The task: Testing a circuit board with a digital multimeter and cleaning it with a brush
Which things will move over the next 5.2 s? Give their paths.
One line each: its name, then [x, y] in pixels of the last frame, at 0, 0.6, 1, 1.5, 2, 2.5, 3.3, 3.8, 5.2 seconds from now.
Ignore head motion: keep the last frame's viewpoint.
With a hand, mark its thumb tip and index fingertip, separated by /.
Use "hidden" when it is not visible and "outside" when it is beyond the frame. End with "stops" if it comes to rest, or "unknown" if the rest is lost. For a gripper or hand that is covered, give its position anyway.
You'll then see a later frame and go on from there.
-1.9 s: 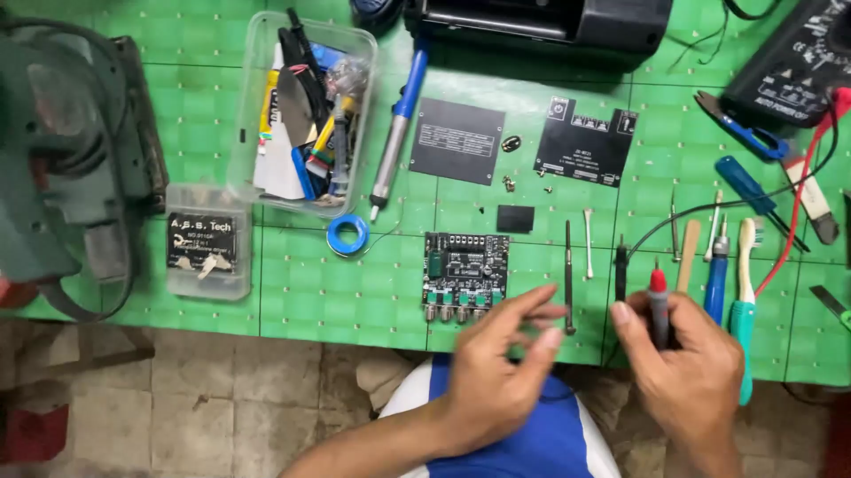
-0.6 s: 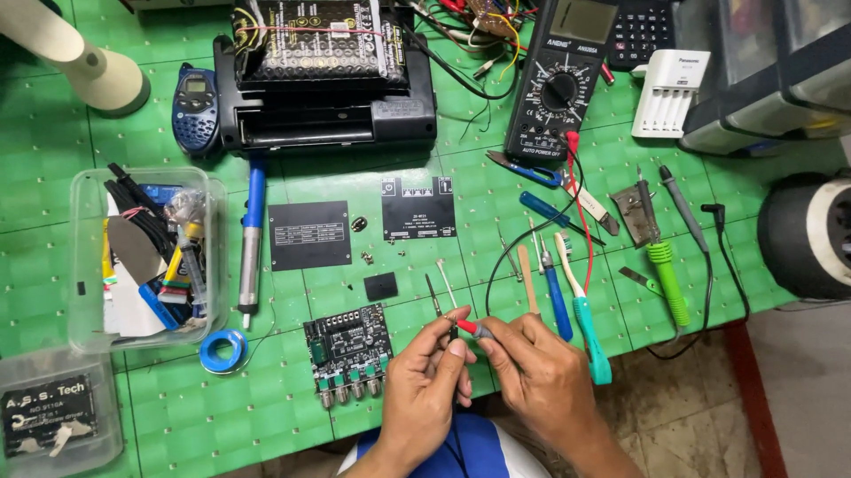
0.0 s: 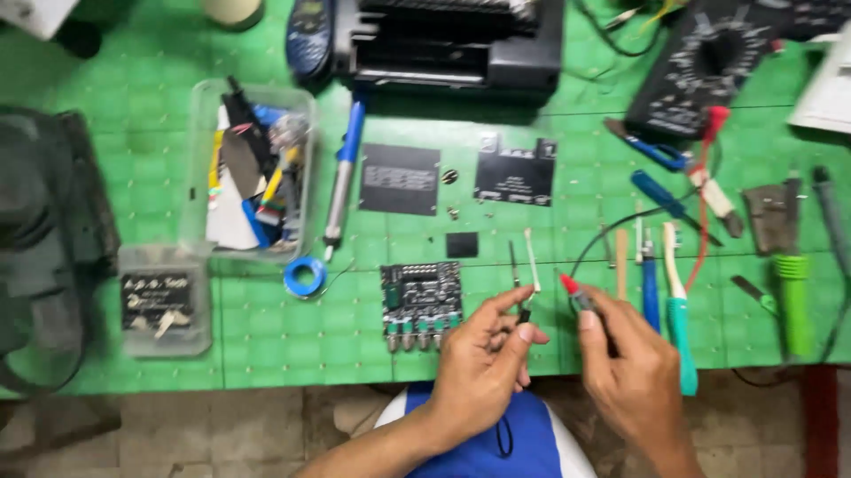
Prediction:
red and grey multimeter probe: [584, 304] [539, 282] [515, 282] [523, 277] [666, 222] [658, 271] [667, 305] [669, 296] [659, 298]
black multimeter probe: [523, 320] [461, 316] [468, 281] [457, 274] [525, 248] [623, 211] [635, 264] [638, 259] [633, 267]
left hand: [530, 327]/[530, 288] [469, 318]/[478, 302] [471, 285]/[459, 289] [463, 277]/[448, 283] [471, 277]/[497, 266] [627, 225]/[595, 133] [708, 58]/[715, 34] [724, 46]/[711, 42] [737, 45]/[704, 62]
right hand: [589, 316]/[580, 288] [544, 308]/[537, 271] [522, 297]/[513, 271] [533, 294]/[524, 265] [637, 215]/[642, 229] [620, 260]/[585, 248] [638, 295]/[608, 281] [638, 291]/[611, 275] [631, 299]/[605, 285]

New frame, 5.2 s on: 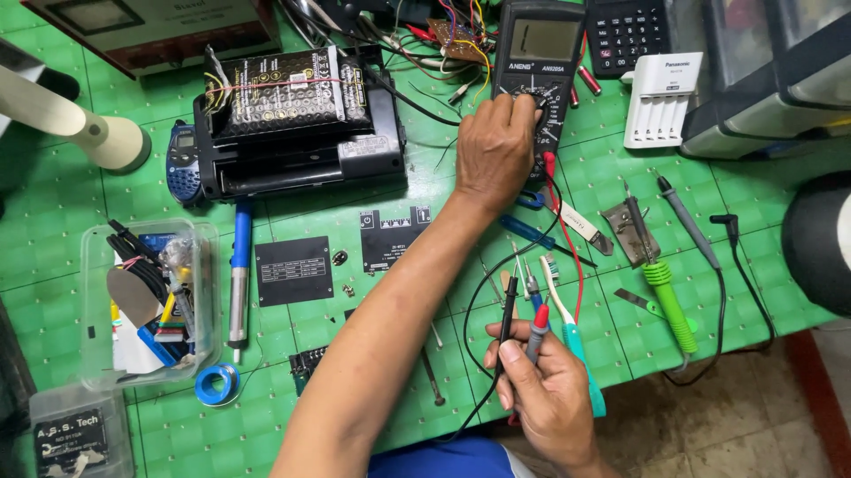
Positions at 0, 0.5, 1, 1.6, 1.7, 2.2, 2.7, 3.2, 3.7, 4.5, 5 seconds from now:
red and grey multimeter probe: [536, 339] [533, 339] [528, 340] [529, 343] [527, 342] [527, 342] [531, 345] [533, 346] [549, 343] [497, 369] [482, 374]
black multimeter probe: [508, 313] [505, 314] [502, 313] [502, 315] [499, 315] [499, 314] [503, 317] [505, 317] [523, 315] [429, 353] [399, 393]
left hand: [539, 108]/[523, 124] [535, 108]/[521, 124] [539, 108]/[523, 125] [545, 111]/[521, 124] [545, 110]/[523, 125] [539, 109]/[527, 129] [539, 108]/[527, 129] [538, 109]/[527, 129] [531, 111]/[518, 105] [437, 364]/[452, 320] [394, 410]/[396, 367]
right hand: [509, 346]/[491, 334] [507, 347]/[489, 333] [502, 347]/[484, 336] [504, 350]/[485, 340] [503, 349]/[485, 340] [504, 348]/[485, 340] [506, 351]/[488, 343] [508, 353]/[489, 343] [524, 349]/[507, 335] [481, 375]/[471, 347] [488, 390]/[468, 350]

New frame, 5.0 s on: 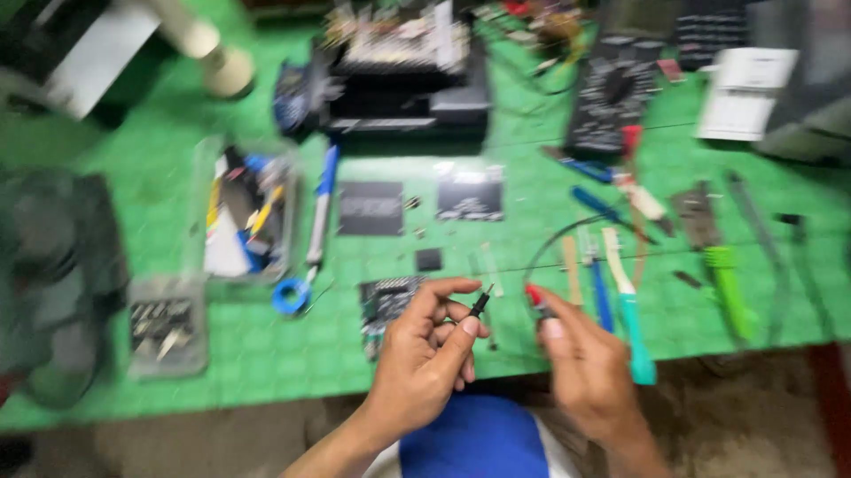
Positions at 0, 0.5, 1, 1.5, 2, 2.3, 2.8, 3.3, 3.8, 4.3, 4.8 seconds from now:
red and grey multimeter probe: [547, 313] [491, 332] [462, 337] [483, 346] [488, 346] [489, 343] [476, 353] [476, 348] [472, 346] stops
black multimeter probe: [476, 309] [317, 321] [336, 309] [374, 329] [360, 322] [349, 330] [347, 297] [368, 305] [379, 322] [383, 321] [389, 316]
black circuit board with green knobs: [387, 312] [387, 312] [397, 314] [434, 325] stops
left hand: [471, 322]/[475, 288] [317, 330]/[335, 320] [375, 321]/[350, 299] [410, 345]/[387, 319] [358, 351]/[372, 317] [363, 330]/[365, 314] [359, 291]/[378, 282] [385, 302]/[384, 295] [400, 312]/[395, 302] [400, 314]/[397, 304] [405, 307]/[403, 298]
right hand: [552, 326]/[534, 292] [498, 326]/[475, 305] [443, 335]/[443, 326] [465, 341]/[468, 333] [469, 343]/[478, 319] [466, 330]/[472, 320] [455, 342]/[464, 323] [454, 330]/[459, 321] [447, 326]/[451, 319] stops

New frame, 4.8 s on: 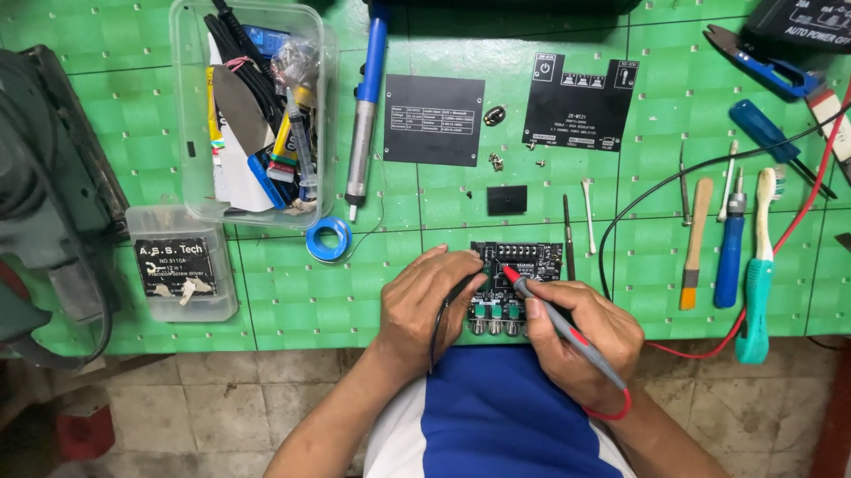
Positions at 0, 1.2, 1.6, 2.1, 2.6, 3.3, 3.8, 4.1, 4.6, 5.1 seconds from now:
red and grey multimeter probe: [564, 328] [565, 328] [566, 325] [563, 326] [561, 325] [560, 325] [541, 339] [539, 340] [557, 353] [524, 394]
black multimeter probe: [460, 288] [456, 292] [461, 289] [457, 290] [457, 292] [457, 293] [459, 305] [467, 309] [457, 330] hidden
left hand: [481, 277]/[479, 266] [478, 280]/[480, 272] [484, 283]/[483, 271] [482, 277]/[479, 270] [482, 277]/[479, 271] [481, 277]/[478, 271] [482, 281]/[482, 274] [489, 282]/[486, 273] [490, 314]/[484, 295] [507, 380]/[511, 366]
right hand: [534, 295]/[536, 288] [531, 299]/[526, 287] [534, 302]/[535, 289] [531, 300]/[532, 286] [529, 299]/[533, 285] [528, 299]/[532, 286] [514, 308]/[518, 296] [511, 308]/[518, 295] [530, 328]/[544, 316] [544, 423]/[522, 360]

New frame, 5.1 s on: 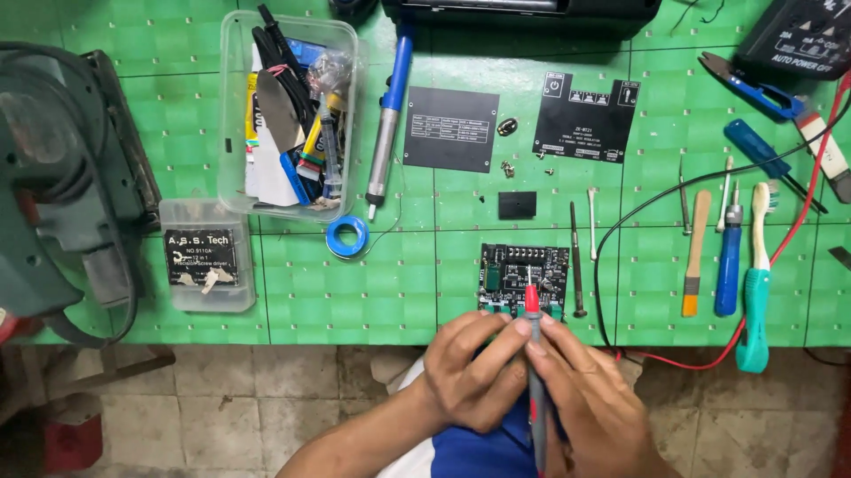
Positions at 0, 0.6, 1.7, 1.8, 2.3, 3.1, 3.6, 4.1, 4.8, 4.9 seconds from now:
red and grey multimeter probe: [536, 378] [522, 360] [491, 402] [479, 394] [443, 323] [461, 311] [463, 313] [473, 303] [481, 288] [480, 287]
black multimeter probe: hidden hidden [613, 312] [646, 309] [552, 300] [542, 289] stops
left hand: [521, 361]/[524, 353] [518, 390]/[519, 360] [487, 382]/[499, 372] [492, 359]/[489, 355] [481, 296]/[475, 283] [493, 287]/[487, 274] [497, 288]/[491, 275] [501, 277]/[496, 270] [506, 271]/[500, 264] [505, 270]/[500, 264]
right hand: [555, 408]/[534, 348] [518, 399]/[507, 372] [579, 333]/[566, 326] [604, 328]/[615, 315] [562, 315]/[573, 307] [555, 306]/[550, 289] stops

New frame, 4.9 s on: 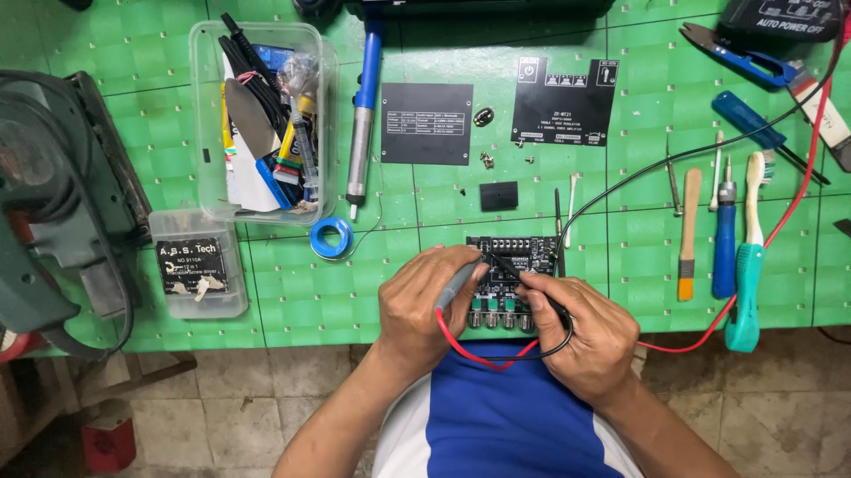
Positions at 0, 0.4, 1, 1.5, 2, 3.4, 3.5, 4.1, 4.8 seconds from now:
black multimeter probe: [519, 276] [518, 277] [517, 278] [526, 287] stops

